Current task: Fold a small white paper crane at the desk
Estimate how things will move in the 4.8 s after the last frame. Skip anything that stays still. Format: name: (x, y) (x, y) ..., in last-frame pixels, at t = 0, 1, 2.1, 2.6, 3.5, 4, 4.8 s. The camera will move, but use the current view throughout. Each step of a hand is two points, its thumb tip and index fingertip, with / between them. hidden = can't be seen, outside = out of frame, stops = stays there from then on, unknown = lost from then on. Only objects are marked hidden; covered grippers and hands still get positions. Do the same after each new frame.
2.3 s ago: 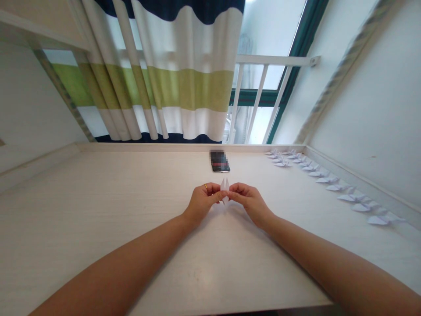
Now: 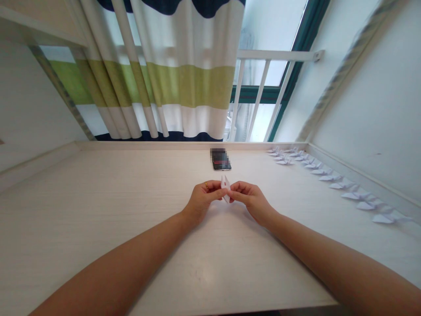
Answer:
small white paper crane: (226, 188) (227, 195) (225, 199) (226, 195) (227, 188) (228, 191) (228, 192)
left hand: (228, 189)/(228, 187) (232, 193)/(229, 197) (232, 196)/(229, 196) (232, 193)/(229, 195) (228, 190)/(227, 190) (227, 191)/(230, 192) (228, 193)/(227, 196)
right hand: (228, 192)/(231, 194) (234, 186)/(230, 182) (235, 192)/(232, 192) (234, 193)/(233, 195) (235, 186)/(231, 190) (231, 190)/(232, 196) (231, 192)/(232, 198)

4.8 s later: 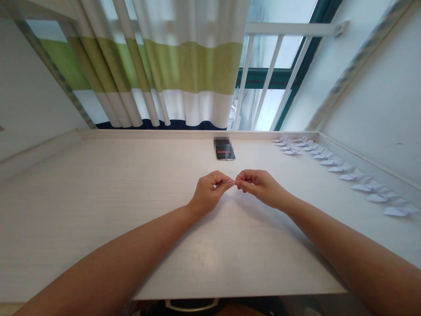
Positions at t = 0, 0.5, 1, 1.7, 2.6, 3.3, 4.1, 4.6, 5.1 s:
left hand: (233, 182)/(232, 185) (234, 181)/(232, 184) (234, 179)/(233, 183) (232, 176)/(229, 175) (239, 185)/(228, 173) (241, 188)/(229, 177) (237, 185)/(226, 174) stops
right hand: (236, 181)/(238, 187) (236, 180)/(234, 183) (234, 179)/(232, 181) (237, 173)/(234, 178) (236, 179)/(239, 188) stops

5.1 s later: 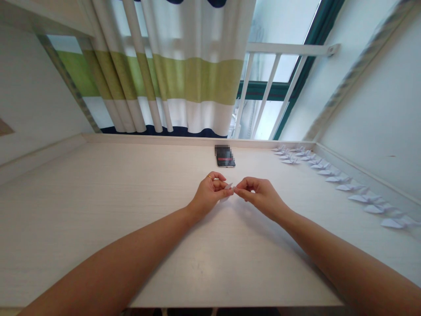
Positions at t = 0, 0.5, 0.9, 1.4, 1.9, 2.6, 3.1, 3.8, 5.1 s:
left hand: (235, 190)/(224, 180) (237, 192)/(226, 182) (233, 184)/(228, 186) (234, 187)/(231, 194) (236, 188)/(229, 197) (233, 187)/(230, 198) (232, 186)/(228, 197) (233, 186)/(231, 195) (228, 182)/(225, 186)
right hand: (234, 190)/(237, 193) (235, 188)/(236, 194) (242, 183)/(248, 193) (240, 177)/(234, 184) (234, 185)/(239, 200) (237, 184)/(245, 202) (238, 183)/(245, 202) (235, 183)/(243, 200) (256, 167)/(258, 183)

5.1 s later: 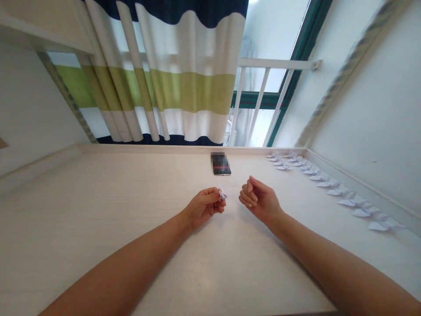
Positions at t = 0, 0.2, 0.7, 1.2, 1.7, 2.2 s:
right hand: (248, 177)/(251, 192) (239, 188)/(238, 181) (235, 193)/(228, 188) (235, 190)/(228, 183) (235, 191)/(230, 186) (240, 188)/(236, 185)

